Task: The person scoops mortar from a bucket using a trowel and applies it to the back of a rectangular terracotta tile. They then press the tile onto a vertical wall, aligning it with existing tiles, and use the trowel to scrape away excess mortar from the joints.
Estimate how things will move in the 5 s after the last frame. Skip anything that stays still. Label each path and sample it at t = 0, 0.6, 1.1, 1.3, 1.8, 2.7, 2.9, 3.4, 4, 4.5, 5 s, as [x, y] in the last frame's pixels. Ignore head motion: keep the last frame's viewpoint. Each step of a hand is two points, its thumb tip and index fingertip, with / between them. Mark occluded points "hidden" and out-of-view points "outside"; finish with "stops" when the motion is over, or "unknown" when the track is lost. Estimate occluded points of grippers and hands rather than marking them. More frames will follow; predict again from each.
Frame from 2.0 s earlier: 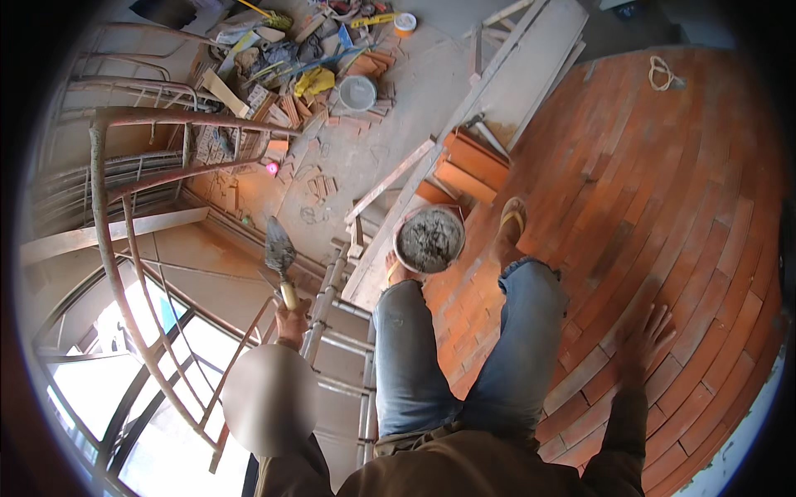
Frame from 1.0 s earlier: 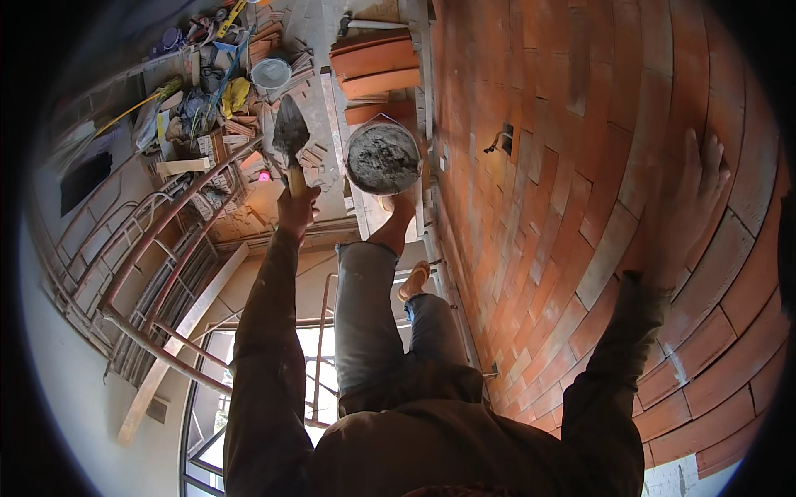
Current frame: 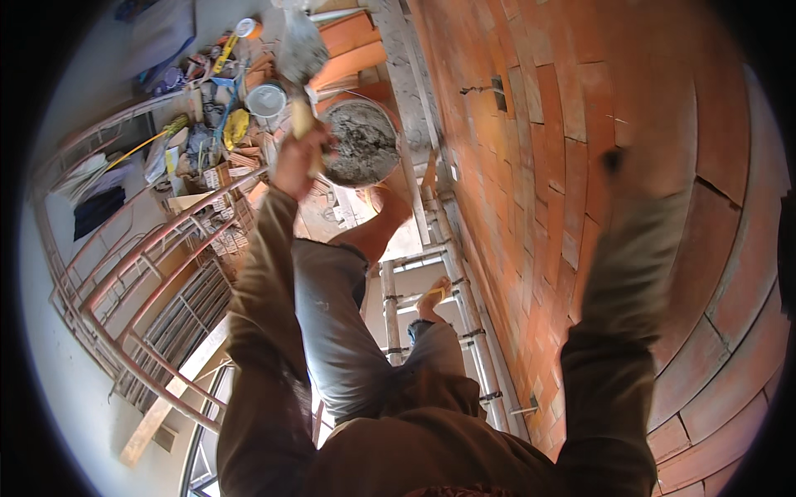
pointed trowel with wooden handle: [300, 75] [412, 226] [363, 206] [369, 182] [372, 170] [358, 170] [361, 168] [350, 173] [345, 172] [353, 165] [354, 168]
putty knife with green and black handle: hidden hidden [429, 210] [421, 201] [400, 192] [393, 164] [400, 164] [395, 161] [399, 152] [387, 154] [391, 163]
left hand: [325, 125]/[328, 123] [424, 281]/[425, 268] [394, 254]/[386, 256] [399, 226]/[392, 228] [401, 222]/[386, 198] [366, 199]/[360, 203] [362, 200]/[355, 200] [338, 199]/[321, 197] [329, 195]/[313, 189] [338, 187]/[319, 186] [345, 191]/[329, 196]

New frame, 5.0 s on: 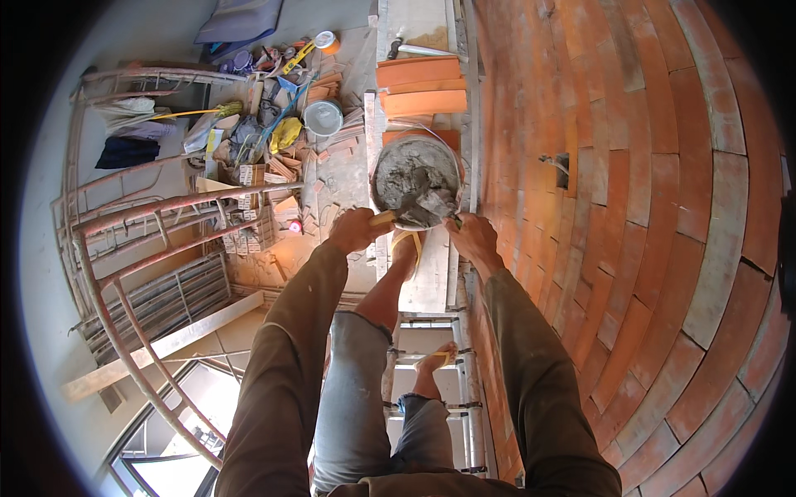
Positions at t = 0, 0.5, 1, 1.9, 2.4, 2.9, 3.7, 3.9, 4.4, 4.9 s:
pointed trowel with wooden handle: [408, 207] [405, 210] [398, 204] [396, 206] [395, 206] [395, 210] [395, 212] [391, 211] [387, 205] [398, 218]
putty knife with green and black handle: [445, 212] [453, 220] [433, 224] [434, 242] [429, 238] [429, 212] [420, 226] [434, 209] [422, 241] [433, 207]
left hand: [394, 228]/[373, 229] [392, 230]/[376, 234] [390, 221]/[377, 236] [379, 238]/[398, 247] [378, 239]/[394, 256] [375, 240]/[386, 264] [373, 244]/[385, 262] [368, 245]/[384, 261] [371, 239]/[387, 256] [371, 252]/[384, 273]
right hand: [447, 221]/[460, 225] [459, 229]/[470, 229] [431, 231]/[440, 235] [439, 252]/[438, 249] [432, 246]/[433, 240] [421, 214]/[425, 219] [420, 229]/[423, 230] [424, 213]/[426, 218] [423, 252]/[424, 250] [428, 213]/[432, 216]

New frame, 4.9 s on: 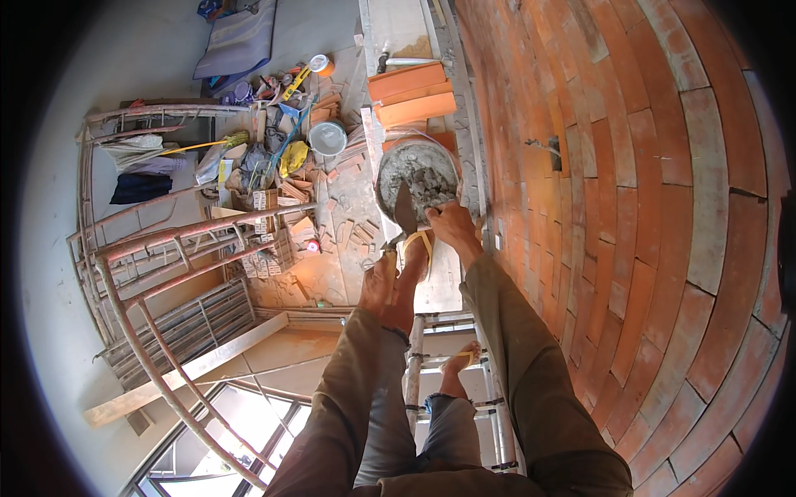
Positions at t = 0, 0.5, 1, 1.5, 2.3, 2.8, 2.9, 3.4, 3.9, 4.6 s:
pointed trowel with wooden handle: [403, 220] [415, 229] [400, 215] [404, 223] [416, 225] [409, 214] [404, 214] [405, 226] [405, 218] [432, 209]
putty knife with green and black handle: [434, 206] [441, 201] [423, 238] [427, 198] [436, 213] [461, 206] [438, 217] [433, 216] [461, 259] [460, 238]
left hand: [381, 255]/[396, 274] [388, 260]/[396, 273] [411, 259]/[394, 263] [417, 263]/[397, 266] [408, 254]/[406, 265] [411, 248]/[404, 261] [413, 247]/[404, 261] [412, 256]/[407, 266] [410, 249]/[403, 257] [450, 249]/[453, 251]
right hand: [430, 212]/[435, 215] [433, 208]/[438, 210] [430, 258]/[435, 237] [428, 212]/[435, 200] [454, 235]/[454, 215] [474, 233]/[473, 215] [462, 239]/[457, 221] [443, 229]/[443, 209] [458, 276]/[466, 267] [461, 260]/[452, 250]

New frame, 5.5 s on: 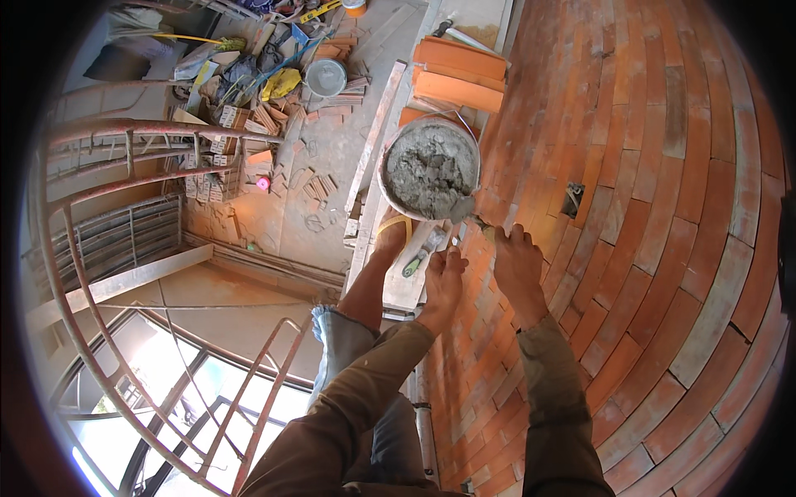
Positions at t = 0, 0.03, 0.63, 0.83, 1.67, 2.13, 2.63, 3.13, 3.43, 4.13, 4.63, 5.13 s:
pointed trowel with wooden handle: [465, 212] [465, 210] [447, 190] [455, 191] [455, 208] [461, 239] [466, 196] [441, 183] [447, 186] stops
rectangular terracotta tile: [458, 91] [458, 91] [458, 91] [458, 91] [458, 91] [458, 91] [458, 91] [458, 91] [458, 91] [448, 104] [550, 173] [568, 457]
left hand: [453, 247]/[458, 257] [452, 246]/[457, 256] [446, 235]/[454, 249] [445, 235]/[452, 247] [436, 232]/[444, 239] [442, 234]/[450, 241] [447, 234]/[455, 241] [449, 234]/[458, 242] [495, 253]/[489, 253] [526, 246]/[509, 234] [502, 292]/[504, 268] [578, 391]/[585, 394]
right hand: [505, 250]/[503, 232] [501, 251]/[500, 233] [467, 194]/[474, 188] [482, 201]/[484, 195] [483, 237]/[483, 229] [499, 276]/[485, 277] [495, 242]/[497, 226] [431, 206]/[444, 192] [473, 129]/[483, 124] [475, 130]/[485, 115] [527, 251]/[520, 239] outside/[560, 470]

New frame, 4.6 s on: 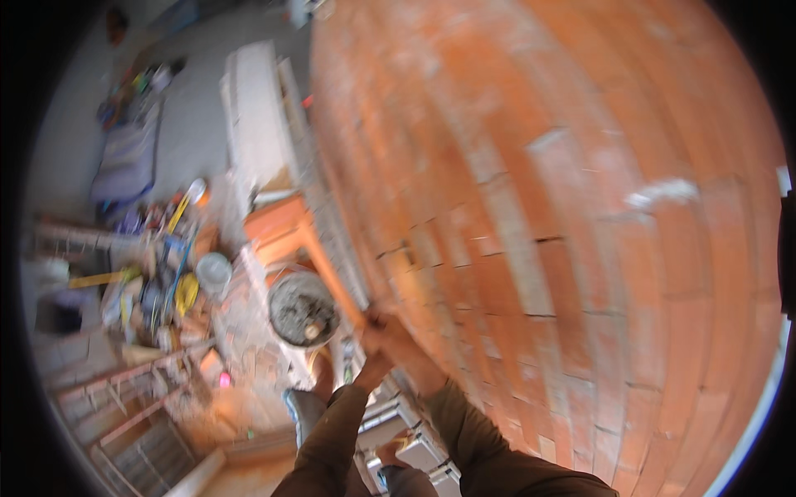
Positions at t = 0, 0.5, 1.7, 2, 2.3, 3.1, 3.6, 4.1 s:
rectangular terracotta tile: [333, 278] [446, 428] hidden hidden hidden hidden hidden hidden
left hand: [398, 352]/[392, 335] [379, 398]/[410, 394] [695, 438]/[682, 357] [399, 402]/[380, 384] [371, 407]/[358, 394] [370, 408]/[357, 394] stops
right hand: [354, 331]/[354, 324] [475, 477]/[489, 442] unknown

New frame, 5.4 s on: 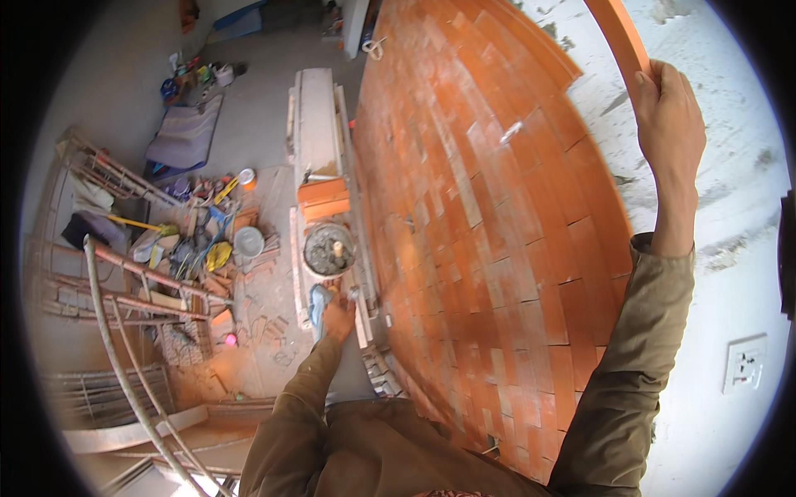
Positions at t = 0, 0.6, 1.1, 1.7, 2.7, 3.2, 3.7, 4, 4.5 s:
pointed trowel with wooden handle: [337, 247] [337, 247] [337, 247] [339, 245] [340, 257] [339, 268] [350, 252] [351, 260] [349, 268]
rectangular terracotta tile: [624, 43] [331, 296] [312, 310] [306, 307] [299, 306] [300, 304] stops
left hand: [352, 302]/[347, 296] [290, 315]/[302, 313] [307, 328]/[310, 332] [301, 323]/[306, 328] [297, 321]/[303, 325] [298, 320]/[303, 324] stops
right hand: [638, 77]/[642, 73] [344, 300]/[337, 290] [340, 264]/[333, 256] [352, 252]/[353, 253] [345, 260]/[352, 259] [354, 264]/[351, 273] [358, 254]/[363, 254] [354, 256]/[361, 263] [364, 263]/[360, 271]

